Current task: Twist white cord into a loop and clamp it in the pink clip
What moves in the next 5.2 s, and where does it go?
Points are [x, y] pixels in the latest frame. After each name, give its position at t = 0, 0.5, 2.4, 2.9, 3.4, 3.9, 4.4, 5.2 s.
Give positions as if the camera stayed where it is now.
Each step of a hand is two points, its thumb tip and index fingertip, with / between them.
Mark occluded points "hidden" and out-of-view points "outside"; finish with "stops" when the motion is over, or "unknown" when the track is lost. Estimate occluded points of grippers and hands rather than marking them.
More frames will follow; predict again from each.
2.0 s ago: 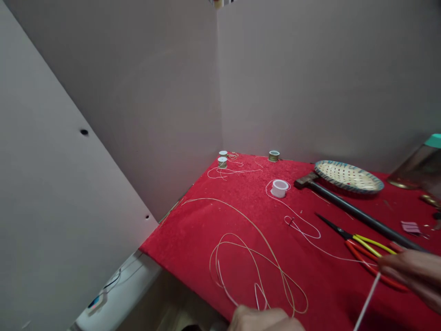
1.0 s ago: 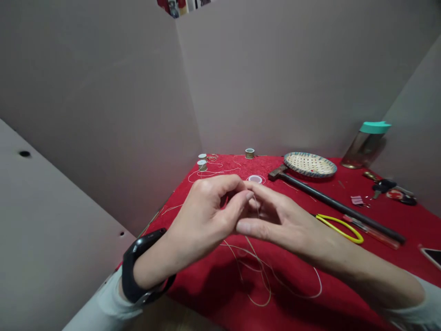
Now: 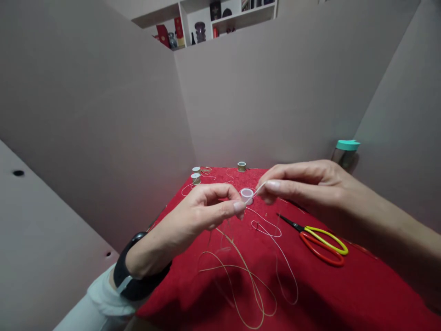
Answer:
bunch of thin white and tan cords: [252, 197] [240, 251] [222, 196] [253, 235] [241, 207] [252, 224] [268, 236] [265, 257]
left hand: [251, 201]/[241, 216] [238, 203]/[237, 199] [144, 202]/[146, 205] [226, 197]/[230, 210] [237, 207]/[243, 209] [248, 231]/[249, 251] [226, 239]/[223, 256] [260, 247]/[255, 266]

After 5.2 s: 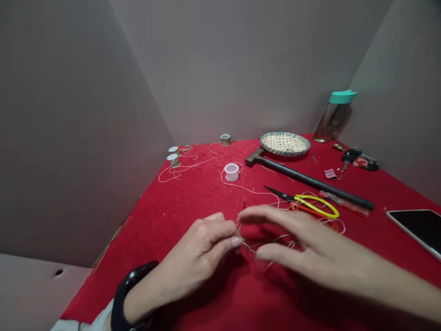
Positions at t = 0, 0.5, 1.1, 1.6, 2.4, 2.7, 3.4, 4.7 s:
bunch of thin white and tan cords: [252, 249] [243, 228] [243, 220] [246, 212] [243, 231] [242, 234] [244, 236] [200, 230]
left hand: [244, 238]/[240, 261] [229, 216]/[233, 221] [217, 213]/[214, 226] [214, 204]/[208, 206] [241, 227]/[239, 228] [238, 229]/[245, 231] [248, 237]/[246, 234] [133, 231]/[127, 232]
right hand: [254, 246]/[243, 220] [249, 219]/[259, 235] [253, 213]/[262, 228] [258, 201]/[262, 217] [239, 228]/[247, 244] [242, 234]/[249, 244] [244, 241]/[250, 248] [238, 222]/[260, 246]

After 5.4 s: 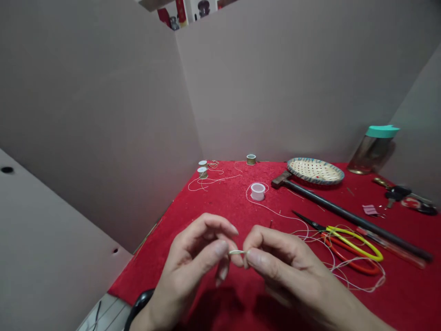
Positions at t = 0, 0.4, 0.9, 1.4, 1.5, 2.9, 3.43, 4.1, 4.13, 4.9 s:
bunch of thin white and tan cords: [238, 252] [248, 254] [248, 265] [248, 259] [249, 260] [244, 261] stops
left hand: [227, 238]/[235, 236] [237, 256]/[241, 251] [241, 258]/[243, 265] [240, 258]/[246, 256] [241, 259]/[247, 254] [235, 251]/[239, 257] [237, 255]/[240, 247] [233, 247]/[234, 253] [234, 247]/[234, 252] [235, 263]/[248, 259]
right hand: [242, 250]/[250, 271] [254, 248]/[262, 274] [251, 265]/[257, 288] [252, 258]/[253, 275] [251, 259]/[252, 276] [250, 261]/[255, 280] stops

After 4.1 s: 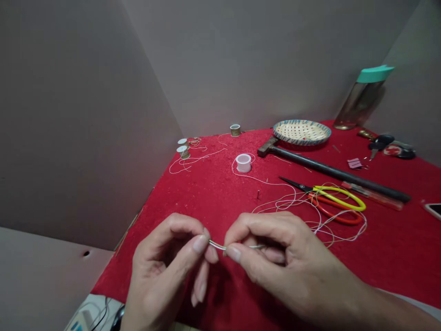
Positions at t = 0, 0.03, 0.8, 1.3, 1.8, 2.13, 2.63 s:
bunch of thin white and tan cords: [218, 246] [218, 246] [222, 247] [209, 253] [249, 171] [288, 177] [232, 204]
left hand: [207, 234]/[206, 243] [207, 234]/[206, 242] [211, 251]/[223, 247] unknown
right hand: [231, 249]/[234, 270] [231, 249]/[234, 271] [229, 248]/[231, 270] [223, 249]/[226, 265] [353, 125]/[350, 143] [325, 149]/[328, 167] [239, 172]/[254, 198]

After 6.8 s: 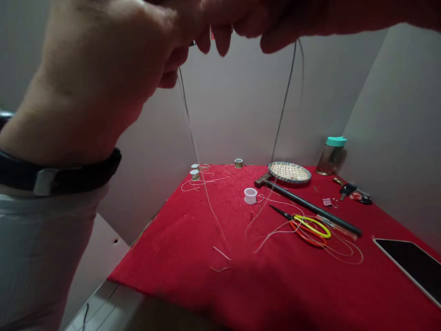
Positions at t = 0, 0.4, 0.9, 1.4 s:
bunch of thin white and tan cords: [279, 129] [233, 79] [292, 105] [236, 142]
left hand: outside/[213, 27] [200, 153]/[199, 163] [205, 205]/[207, 204] [222, 140]/[235, 132]

